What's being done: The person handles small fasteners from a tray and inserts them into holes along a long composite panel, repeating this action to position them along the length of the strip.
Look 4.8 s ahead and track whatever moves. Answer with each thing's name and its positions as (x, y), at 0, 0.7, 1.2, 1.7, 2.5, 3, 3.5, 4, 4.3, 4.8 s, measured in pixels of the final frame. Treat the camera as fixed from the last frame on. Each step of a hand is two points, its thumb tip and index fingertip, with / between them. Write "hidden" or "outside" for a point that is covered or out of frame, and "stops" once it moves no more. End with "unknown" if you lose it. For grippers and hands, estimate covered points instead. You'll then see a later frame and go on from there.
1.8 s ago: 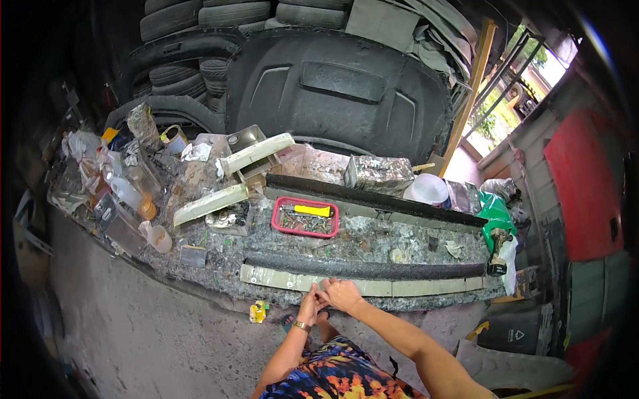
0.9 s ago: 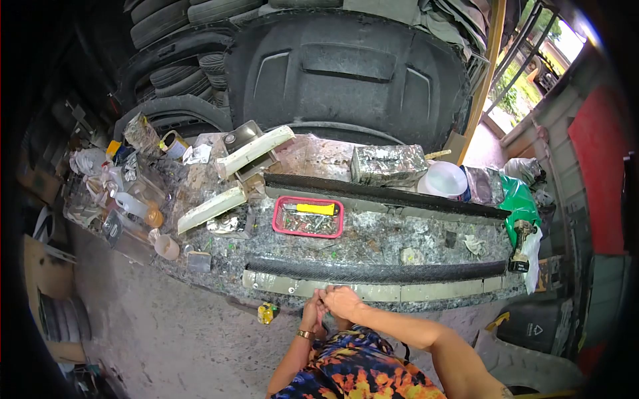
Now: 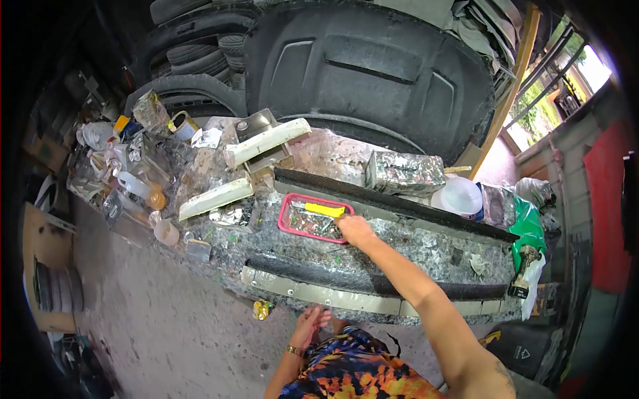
small metal bolt with washer and nut: hidden (339, 306) (365, 350) (393, 341) (412, 336) (410, 329) (390, 327) (395, 320) (401, 315) (392, 315)
left hand: (315, 306)/(323, 308) (328, 313)/(328, 300) (359, 353)/(361, 347) (394, 342)/(394, 336) (405, 331)/(406, 337) (404, 332)/(403, 326) (380, 325)/(381, 328) (349, 317)/(353, 318) (355, 308)/(358, 310) (357, 308)/(360, 310)
right hand: (342, 224)/(339, 220) (342, 310)/(338, 301) (371, 346)/(367, 338) (400, 340)/(399, 332) (422, 335)/(423, 332) (415, 326)/(414, 329) (392, 328)/(391, 321) (393, 320)/(393, 315) (400, 314)/(401, 309) (389, 313)/(390, 308)

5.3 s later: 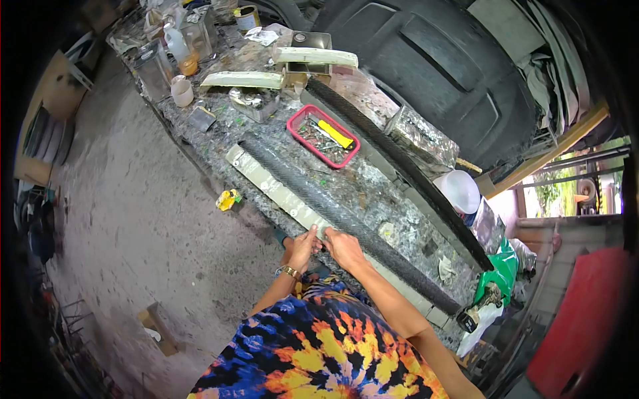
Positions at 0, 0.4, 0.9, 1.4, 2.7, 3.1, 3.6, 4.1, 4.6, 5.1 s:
right hand: (327, 240)/(330, 233) (331, 236)/(331, 228) (333, 233)/(333, 234) (332, 232)/(330, 228) (329, 239)/(327, 236) (330, 243)/(327, 246) (324, 244)/(323, 236) (318, 243)/(320, 235) (316, 239)/(321, 233) (320, 240)/(325, 236)

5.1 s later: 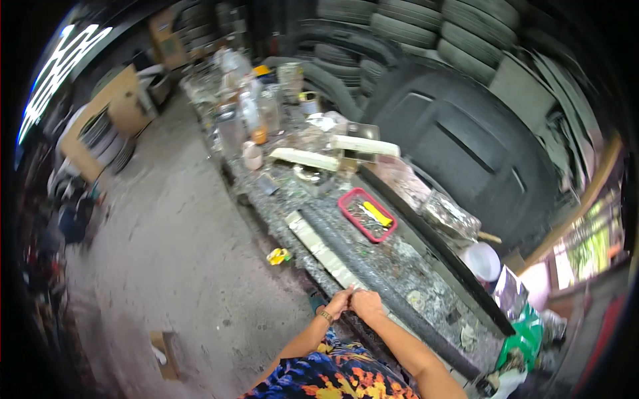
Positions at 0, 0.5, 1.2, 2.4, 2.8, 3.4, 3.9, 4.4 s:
small metal bolt with washer and nut: hidden hidden hidden (374, 234) (416, 295) (410, 335) (400, 338) (397, 334)
left hand: (352, 284)/(359, 291) (351, 284)/(359, 293) (335, 292)/(330, 297) (369, 236)/(371, 230) (415, 298)/(418, 290) (406, 329)/(406, 336) (396, 335)/(396, 335) (392, 329)/(393, 330)
right hand: (354, 297)/(359, 295) (354, 295)/(360, 294) (369, 214)/(370, 214) (381, 232)/(380, 235) (421, 291)/(408, 296) (416, 338)/(417, 335) (405, 339)/(405, 338) (400, 335)/(400, 335)

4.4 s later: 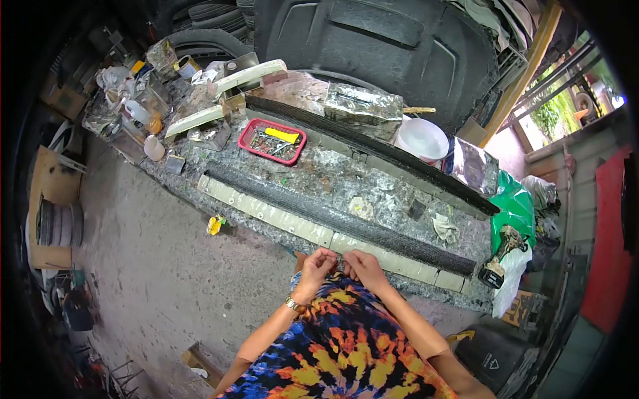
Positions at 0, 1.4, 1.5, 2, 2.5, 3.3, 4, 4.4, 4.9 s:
small metal bolt with washer and nut: (341, 258) (345, 256) (350, 253) (347, 252) (322, 242) (324, 243) (320, 243) (318, 241) (324, 242)
left hand: (333, 255)/(336, 255) (314, 252)/(317, 255) (316, 247)/(318, 251) (321, 242)/(324, 245) (314, 234)/(322, 242) stops
right hand: (346, 258)/(347, 258) (343, 255)/(348, 250) (346, 255)/(352, 250) (345, 250)/(350, 245) (324, 245)/(325, 236) (338, 234)/(337, 235) (322, 243)/(322, 240) (320, 242)/(324, 238) (332, 243)/(331, 241)

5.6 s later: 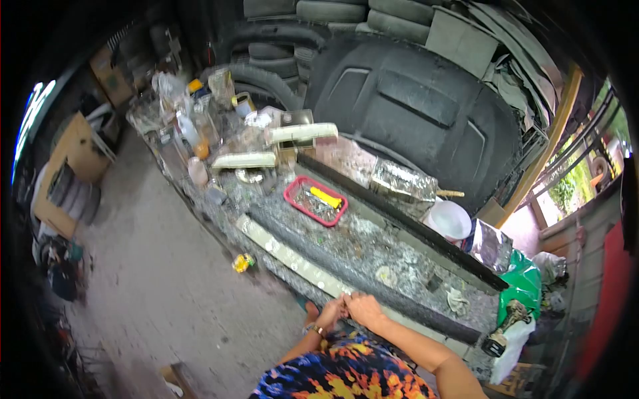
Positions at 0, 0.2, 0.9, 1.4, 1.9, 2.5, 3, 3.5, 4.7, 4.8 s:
small metal bolt with washer and nut: (348, 298) (346, 301) hidden hidden hidden hidden hidden hidden (382, 318) (382, 318)
small metal bolt with washer and nut: hidden hidden hidden hidden hidden hidden (346, 240) (386, 290) (391, 335) (389, 335)
left hand: (342, 293)/(350, 301) (341, 293)/(348, 301) (325, 280)/(333, 268) (314, 262)/(322, 258) (316, 205)/(318, 204) (325, 206)/(326, 204) (338, 244)/(346, 237) (383, 291)/(386, 284) (387, 329)/(386, 339) (386, 329)/(386, 339)
right hand: (349, 302)/(351, 296) (349, 304)/(353, 303) (342, 250)/(344, 250) (326, 237)/(329, 246) (404, 276)/(422, 263) (388, 301)/(391, 298) (357, 244)/(356, 239) (392, 288)/(388, 288) (396, 337)/(396, 331) (393, 338)/(392, 332)

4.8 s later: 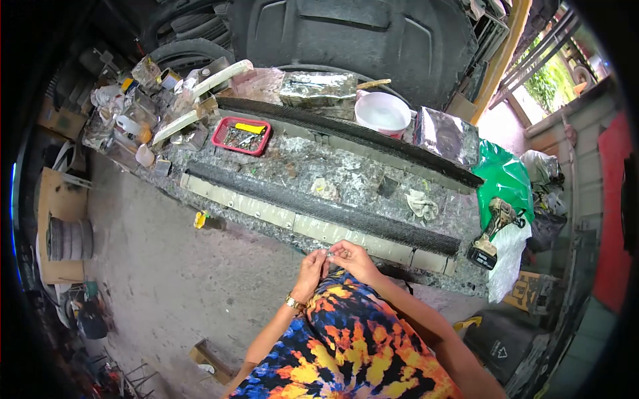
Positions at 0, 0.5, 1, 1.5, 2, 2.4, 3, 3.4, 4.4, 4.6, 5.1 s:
small metal bolt with washer and nut: (329, 254) (344, 246) (355, 244) (323, 239) (323, 238) (324, 237) (315, 236) (314, 236) (320, 236) (317, 235) (314, 235)
left hand: (323, 248)/(327, 259) (316, 245)/(320, 246) (320, 237)/(322, 237) (312, 230)/(321, 235) stops
right hand: (331, 257)/(331, 250) (341, 247)/(344, 243) (353, 246)/(356, 241) (327, 241)/(329, 232) (333, 235)/(331, 230) (336, 231)/(335, 232) (321, 239)/(318, 236) (321, 237)/(321, 233) (321, 236)/(325, 232) (323, 240)/(323, 236) (323, 240)/(322, 238)

